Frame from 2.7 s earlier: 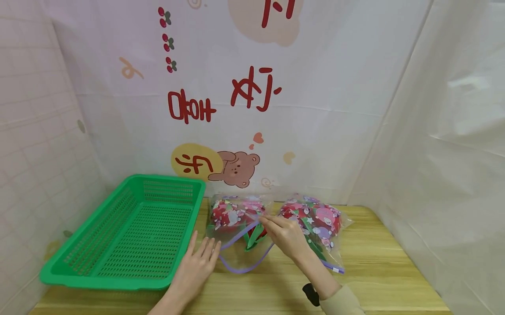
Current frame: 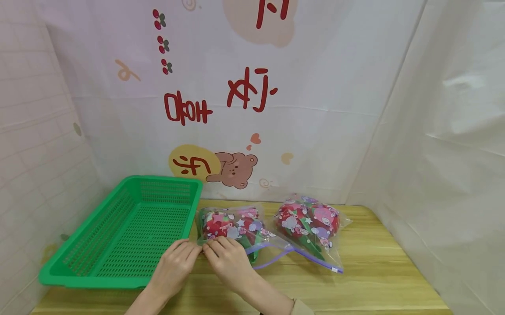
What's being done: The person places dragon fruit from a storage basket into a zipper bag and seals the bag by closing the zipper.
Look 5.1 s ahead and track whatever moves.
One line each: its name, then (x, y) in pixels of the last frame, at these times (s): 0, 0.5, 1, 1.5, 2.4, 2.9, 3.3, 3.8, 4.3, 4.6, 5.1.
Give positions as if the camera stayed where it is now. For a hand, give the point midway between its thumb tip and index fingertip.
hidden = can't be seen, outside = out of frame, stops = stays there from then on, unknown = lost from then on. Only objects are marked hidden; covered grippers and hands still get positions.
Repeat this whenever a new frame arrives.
left hand: (198, 253) (197, 251) (196, 254) (206, 251) (196, 258) (193, 260) (194, 261) (195, 262) stops
right hand: (204, 251) (206, 251) (221, 251) (229, 248) (242, 254) (247, 254) (252, 254) (254, 255) (254, 254) (253, 253) (255, 250)

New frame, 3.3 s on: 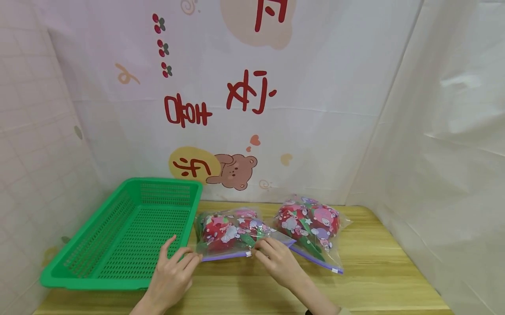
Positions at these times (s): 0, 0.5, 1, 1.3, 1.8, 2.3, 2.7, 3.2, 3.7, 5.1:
right hand: (252, 255) (254, 256) (254, 255) (254, 254) (255, 251) (250, 251) (243, 261) (252, 257) (259, 254) (286, 250)

